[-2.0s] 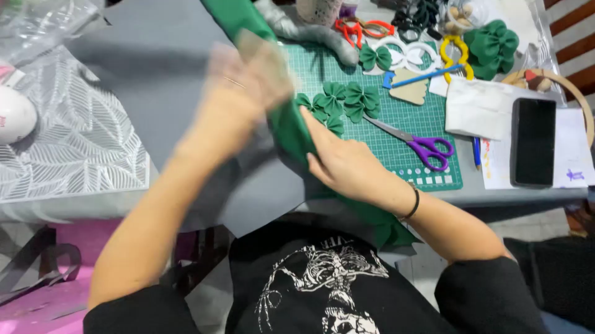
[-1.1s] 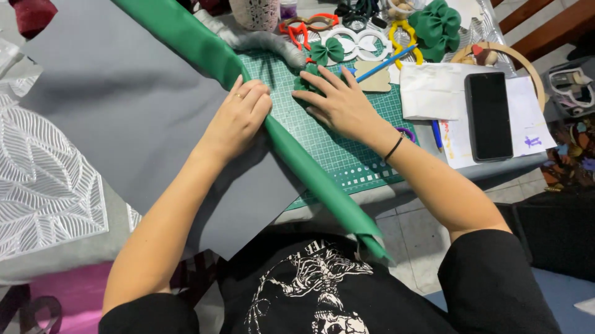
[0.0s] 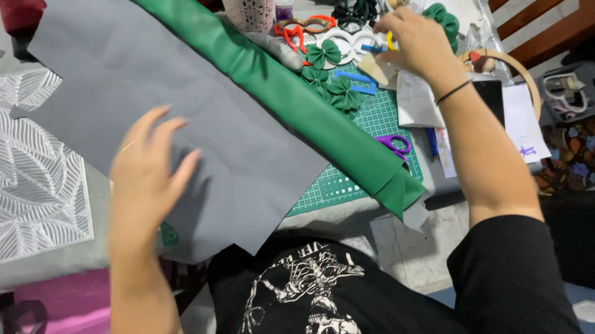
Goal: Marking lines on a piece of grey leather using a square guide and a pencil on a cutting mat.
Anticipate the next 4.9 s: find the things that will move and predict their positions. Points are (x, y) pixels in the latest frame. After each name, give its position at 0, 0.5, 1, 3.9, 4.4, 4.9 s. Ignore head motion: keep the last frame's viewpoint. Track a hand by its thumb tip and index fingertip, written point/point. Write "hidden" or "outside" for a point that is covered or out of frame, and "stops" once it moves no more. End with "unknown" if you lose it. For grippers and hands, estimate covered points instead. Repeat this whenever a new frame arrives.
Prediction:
grey leather sheet with green reverse side: (209, 116) (220, 126) (223, 141) hidden hidden (256, 126)
blue pencil: (379, 49) (370, 63) (376, 61) hidden (297, 55) (317, 115)
blue rectangular guide: (355, 83) (355, 83) (342, 85) hidden (224, 77) (262, 134)
left hand: (196, 150)/(185, 124) (147, 173)/(97, 152) (92, 149)/(44, 139) unknown
right hand: (380, 60)/(381, 37) (371, 79)/(368, 59) (365, 93)/(380, 77) unknown

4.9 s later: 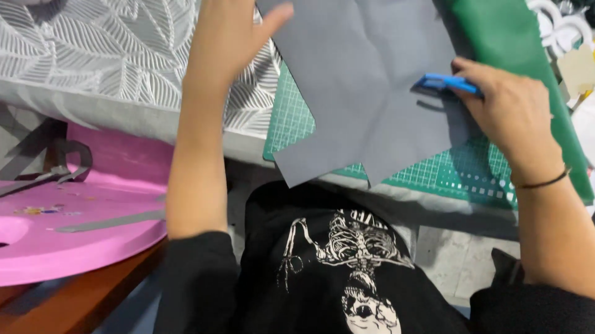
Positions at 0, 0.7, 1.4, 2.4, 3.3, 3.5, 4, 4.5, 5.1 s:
grey leather sheet with green reverse side: (390, 70) (417, 82) (427, 71) (414, 68) (430, 60) (425, 60) stops
blue pencil: (474, 89) (507, 72) (426, 139) (409, 161) (390, 100) (366, 103) (476, 73) (396, 59) (374, 78)
blue rectangular guide: (444, 83) (463, 48) (403, 114) (358, 140) (356, 108) (346, 117) (340, 110) (330, 101) (326, 93)
left hand: (294, 31)/(269, 15) (334, 90)/(351, 41) (296, 149)/(288, 123) (315, 134)/(318, 136) (334, 109)/(353, 61) (320, 100)/(319, 76) (330, 122)/(322, 100) (320, 110)/(310, 92) (316, 102)/(306, 85)
right hand: (459, 88)/(458, 72) (477, 59)/(491, 65) (415, 134)/(398, 128) (372, 147)/(375, 150) (372, 109)/(372, 93) (355, 109)/(356, 97) (496, 49)/(443, 71) (399, 54)/(365, 74) (344, 101)/(353, 84)

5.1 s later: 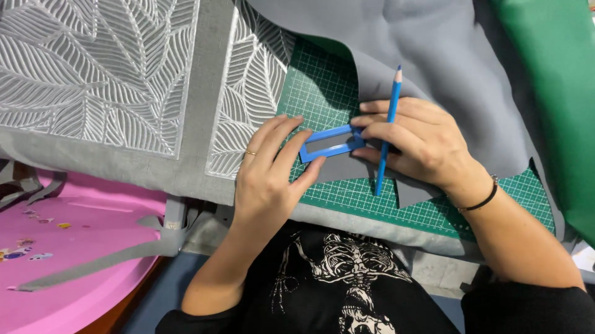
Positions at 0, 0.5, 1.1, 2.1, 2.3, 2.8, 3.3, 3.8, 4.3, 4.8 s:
blue pencil: (390, 130) (389, 125) (387, 130) (388, 127) (387, 126) (387, 128) (387, 130) (385, 136) (450, 121) (426, 171)
left hand: (320, 151)/(309, 134) (317, 148)/(306, 125) (325, 159)/(308, 133) (320, 153)/(306, 134) (320, 153)/(307, 134) (319, 154)/(307, 135) (323, 158)/(308, 137) (332, 156)/(326, 138) stops
right hand: (352, 152)/(364, 135) (350, 150)/(368, 131) (350, 156)/(368, 133) (350, 155)/(367, 131) (349, 154)/(366, 130) (349, 155)/(367, 131) (350, 156)/(367, 132) (351, 157)/(368, 136) (403, 131)/(407, 123) (379, 151)/(397, 167)

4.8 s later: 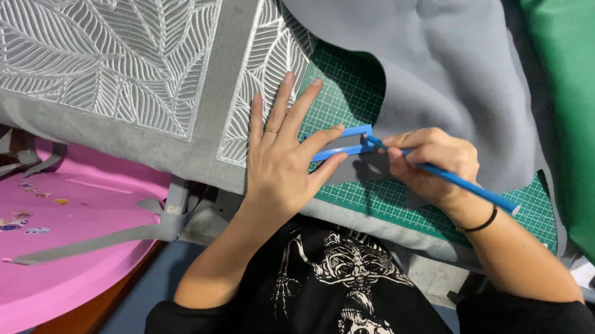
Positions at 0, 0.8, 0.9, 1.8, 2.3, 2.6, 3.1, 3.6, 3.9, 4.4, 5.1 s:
blue pencil: (442, 173) (431, 162) (429, 162) (394, 162) (424, 157) (414, 152) (447, 160) (433, 131) (428, 130) stops
blue rectangular guide: (341, 143) (341, 144) (341, 144) (333, 145) (342, 145) (340, 146) (340, 143) (338, 146) (342, 152) stops
left hand: (346, 152)/(341, 133) (344, 153)/(340, 136) (344, 152)/(340, 136) (339, 157)/(340, 133) (342, 153)/(338, 136) (341, 154)/(337, 137) (342, 154)/(338, 136) (345, 153)/(340, 135) (350, 163)/(341, 137) (348, 172)/(334, 140) (344, 171)/(329, 146)
right hand: (395, 150)/(411, 167) (375, 153)/(388, 156) (377, 147)/(390, 154) (339, 157)/(346, 158) (375, 145)/(386, 151) (374, 140)/(384, 141) (404, 149)/(392, 142) (371, 165)/(371, 128) (367, 159)/(367, 131) (367, 163)/(368, 139) (367, 162)/(366, 138)

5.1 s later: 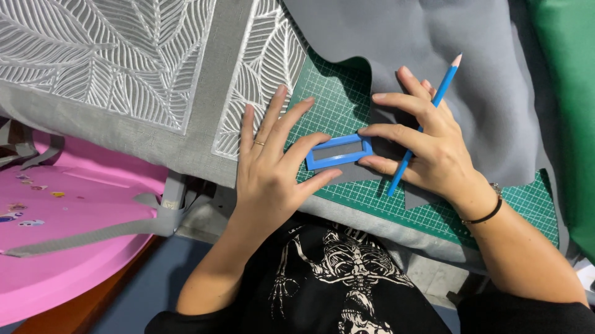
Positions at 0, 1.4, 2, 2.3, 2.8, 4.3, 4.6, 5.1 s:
blue pencil: (425, 124) (424, 124) (423, 124) (423, 124) (423, 124) (435, 177) (390, 175) (412, 144)
right hand: (364, 158)/(365, 133) (362, 158)/(364, 134) (363, 158)/(364, 134) (363, 158)/(364, 134) (363, 160)/(363, 135) (378, 162)/(395, 172) (340, 168)/(343, 170) (369, 153)/(387, 140)

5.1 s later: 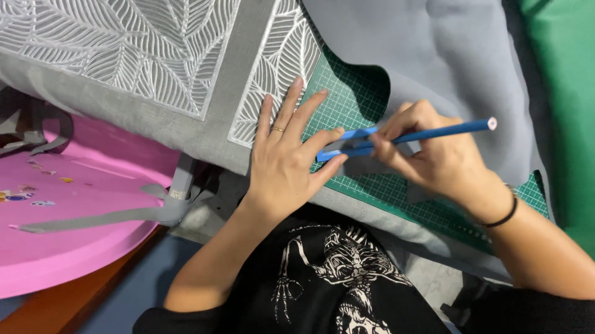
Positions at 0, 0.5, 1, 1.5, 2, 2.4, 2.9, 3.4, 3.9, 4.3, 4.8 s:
blue pencil: (418, 136) (410, 162) (395, 149) (435, 159) (416, 132) (416, 134) stops
blue rectangular guide: (347, 145) (346, 146) (344, 147) (348, 147) (347, 146) (348, 152) (349, 158) stops
left hand: (343, 154)/(338, 138) (343, 155)/(338, 139) (344, 158)/(338, 139) (345, 155)/(337, 141) (346, 156)/(340, 135) (345, 163)/(340, 141) (349, 175)/(337, 147) (349, 181)/(336, 146) (350, 179)/(337, 147) stops
right hand: (377, 145)/(395, 132) (370, 151)/(380, 151) (350, 155)/(368, 147) (404, 146)/(386, 142) (369, 158)/(372, 128) (369, 161)/(373, 134) (370, 164)/(372, 139) stops

